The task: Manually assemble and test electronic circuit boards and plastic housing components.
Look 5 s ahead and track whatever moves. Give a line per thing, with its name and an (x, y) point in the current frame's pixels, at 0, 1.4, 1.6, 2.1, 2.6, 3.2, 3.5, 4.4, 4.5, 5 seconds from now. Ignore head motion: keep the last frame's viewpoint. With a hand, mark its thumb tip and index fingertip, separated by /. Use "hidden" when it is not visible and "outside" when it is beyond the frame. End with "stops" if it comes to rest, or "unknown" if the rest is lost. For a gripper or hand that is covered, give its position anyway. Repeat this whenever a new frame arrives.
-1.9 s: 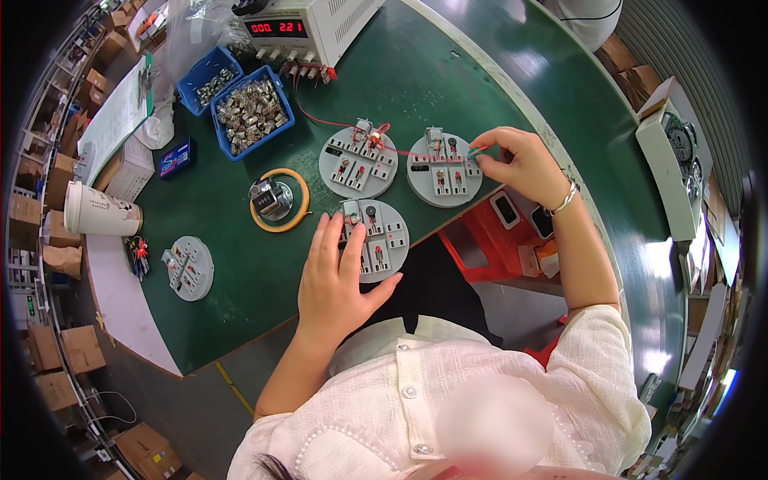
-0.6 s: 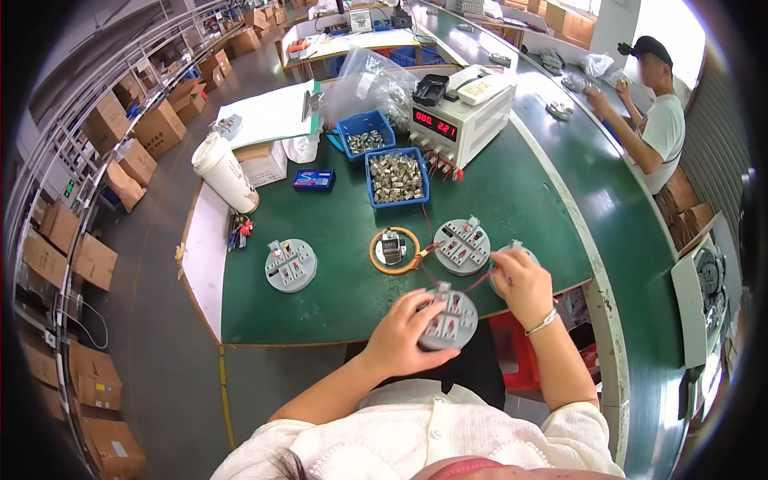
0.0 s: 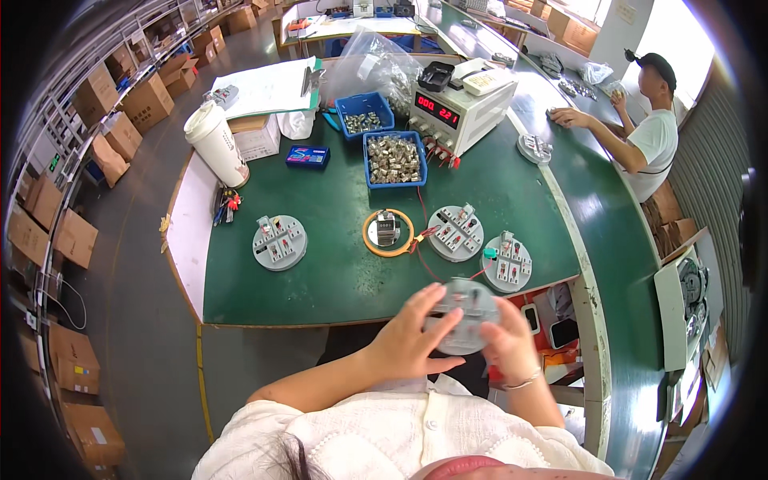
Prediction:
round gray circuit housing: (462, 316) (632, 315) stops
round gray circuit housing: (506, 264) (529, 269) (580, 255) (612, 255) stops
round gray circuit housing: (455, 233) (455, 233) (455, 233) (455, 233) (457, 232) (427, 262) (394, 298) (397, 293) (403, 290) (391, 278)
round gray circuit housing: (534, 148) (534, 148) (534, 148) (534, 148) (529, 151) (533, 281) (570, 271) (490, 273) (493, 271) (521, 237)
left hand: (455, 356)/(450, 305) (405, 304)/(403, 278) (405, 307)/(403, 281) (406, 309)/(404, 281) (458, 263)/(465, 210) (392, 265)/(423, 233) (333, 287)/(403, 269) (383, 323)/(404, 270) (393, 319)/(409, 268) (400, 309)/(409, 259)
right hand: (481, 324)/(479, 300) (508, 301)/(529, 250) (569, 278)/(589, 242) (585, 215)/(601, 203) (521, 160)/(530, 151) (528, 310)/(529, 279) (580, 284)/(587, 266) (463, 321)/(480, 284) (463, 318)/(483, 280) (523, 269)/(525, 253)

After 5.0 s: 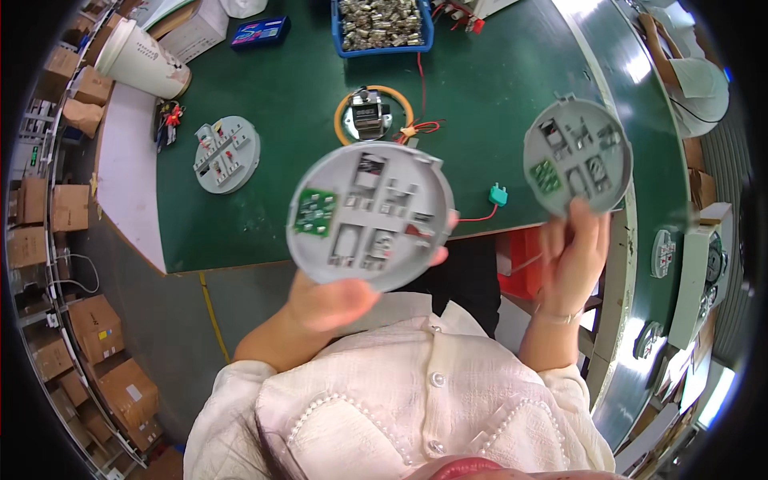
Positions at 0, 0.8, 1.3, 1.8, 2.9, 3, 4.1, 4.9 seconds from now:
round gray circuit housing: (370, 217) (423, 228) (473, 196) (476, 190) (478, 186) stops
round gray circuit housing: (577, 158) (570, 127) stops
green test plug with red wire: (498, 196) (540, 158) (501, 181) (483, 168) (493, 214) (494, 215) (524, 180) (520, 195)
left hand: (378, 292)/(407, 170) (429, 272)/(444, 209) (469, 246)/(472, 157) (472, 242)/(464, 137) (472, 237)/(483, 162) (470, 237)/(482, 164) (466, 238)/(485, 173) (473, 235)/(489, 170)
right hand: (571, 203)/(574, 177) (523, 177)/(523, 153) (498, 199)/(495, 177) (486, 195)/(483, 171) (494, 234)/(489, 210) (493, 235)/(489, 210) (523, 202)/(520, 177) (521, 216)/(516, 193)

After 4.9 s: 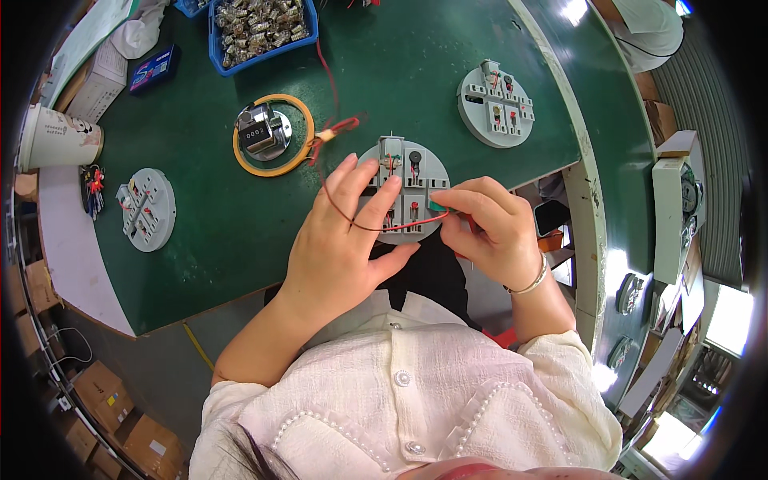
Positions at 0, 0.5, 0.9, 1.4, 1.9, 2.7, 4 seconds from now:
round gray circuit housing: (401, 191) (401, 189) (409, 203) (411, 271) (390, 275) (415, 248) (641, 211)
round gray circuit housing: (496, 106) (496, 106) (496, 106) (496, 106) (496, 106) (496, 106) (446, 145)
green test plug with red wire: (438, 205) (521, 93) (522, 100) (472, 119) (463, 115) (463, 130) (446, 131)
left hand: (401, 244)/(400, 177) (397, 241)/(393, 177) (409, 246)/(400, 185) (391, 304)/(386, 240) (390, 319)/(360, 273) (416, 291)/(379, 269) (422, 224)/(434, 167)
right hand: (453, 216)/(438, 196) (526, 103)/(523, 82) (524, 111)/(519, 95) (475, 134)/(470, 115) (471, 125)/(463, 107) (463, 252)/(455, 163) (454, 140)/(453, 119)

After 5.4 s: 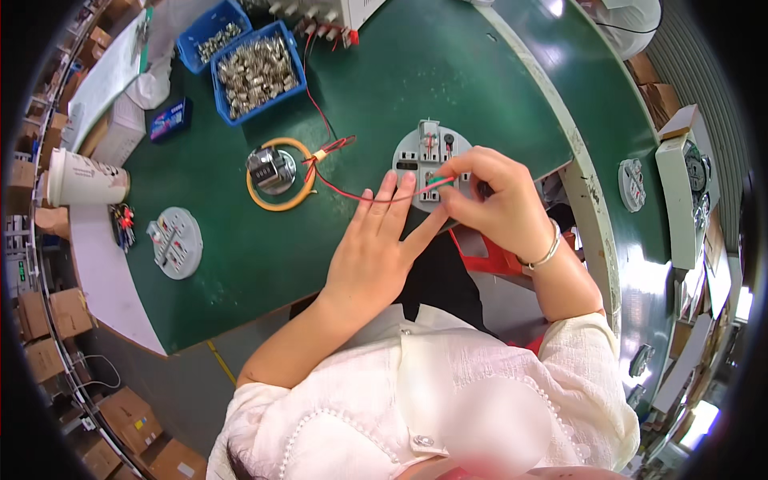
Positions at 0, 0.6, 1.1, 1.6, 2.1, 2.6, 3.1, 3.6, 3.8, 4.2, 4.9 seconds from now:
green test plug with red wire: (439, 180) (438, 200) (445, 200) (463, 205) (481, 171) (486, 182) (457, 192) (487, 164) (481, 169) (476, 178) (392, 257)
left hand: (407, 238)/(435, 200) (412, 243)/(442, 212) (414, 245)/(447, 214) (416, 244)/(451, 211) (412, 247)/(448, 215) (413, 242)/(451, 211) (419, 248)/(443, 210) (432, 257)/(446, 217) (437, 246)/(454, 208) (434, 238)/(456, 207) (382, 282)/(389, 264)
right hand: (449, 195)/(445, 174) (446, 212)/(442, 193) (454, 211)/(448, 193) (471, 212)/(461, 194) (491, 177)/(480, 159) (494, 189)/(484, 170) (463, 200)/(452, 173) (490, 177)/(485, 158) (491, 179)/(485, 161) (489, 185)/(478, 167) (430, 214)/(414, 181)

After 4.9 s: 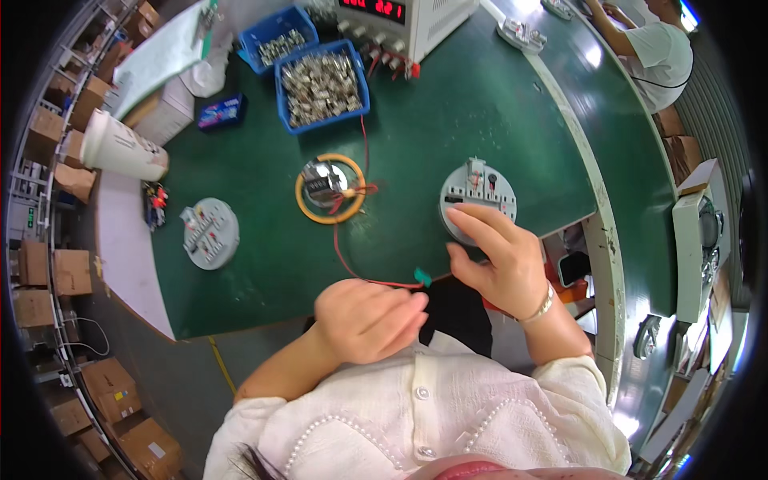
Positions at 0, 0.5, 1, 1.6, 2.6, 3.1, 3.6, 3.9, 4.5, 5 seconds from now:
round gray circuit housing: (478, 204) (560, 207) (632, 185) (636, 278) stops
round gray circuit housing: (521, 36) (521, 36) (521, 36) (523, 35) (465, 225) (452, 255) (436, 243) (344, 236) (372, 273) (434, 254)
green test plug with red wire: (422, 277) (422, 277) (422, 277) (422, 277) (422, 277) (422, 277) (414, 278) (410, 278) (486, 227) (463, 233)
left hand: (407, 305)/(418, 289) (342, 205)/(329, 161) (357, 269)/(332, 223) (380, 288)/(354, 248) (460, 284)/(456, 232) (476, 233)/(467, 167) (456, 263)/(458, 191) (263, 230)/(354, 158) (273, 240)/(392, 196) (444, 288)/(424, 211)
right hand: (460, 248)/(451, 215) (529, 222)/(536, 194) (601, 185)/(609, 173) (529, 57)/(536, 40) (497, 236)/(497, 214) (488, 273)/(488, 246) (486, 269)/(491, 238) (422, 282)/(416, 260) (491, 225)/(484, 216) (468, 239)/(467, 226)

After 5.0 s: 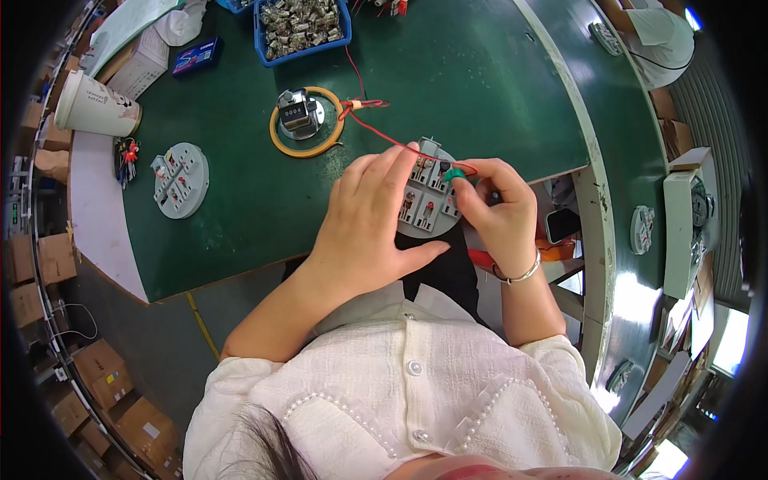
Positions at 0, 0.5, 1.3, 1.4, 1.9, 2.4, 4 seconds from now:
round gray circuit housing: (422, 191) (426, 188) (427, 180) (429, 180) (432, 178) (433, 179) (521, 160)
green test plug with red wire: (454, 175) (446, 183) (430, 219) (426, 217) (449, 219) (479, 180) (436, 204)
left hand: (431, 234)/(412, 144) (439, 237)/(417, 150) (435, 230)/(419, 147) (433, 229)/(420, 147) (433, 233)/(432, 156) (440, 234)/(440, 170) (308, 215)/(299, 202)
right hand: (459, 182)/(458, 167) (457, 192)/(450, 170) (437, 229)/(429, 207) (434, 229)/(425, 207) (449, 234)/(445, 209) (480, 199)/(478, 175) (504, 212)/(502, 172)

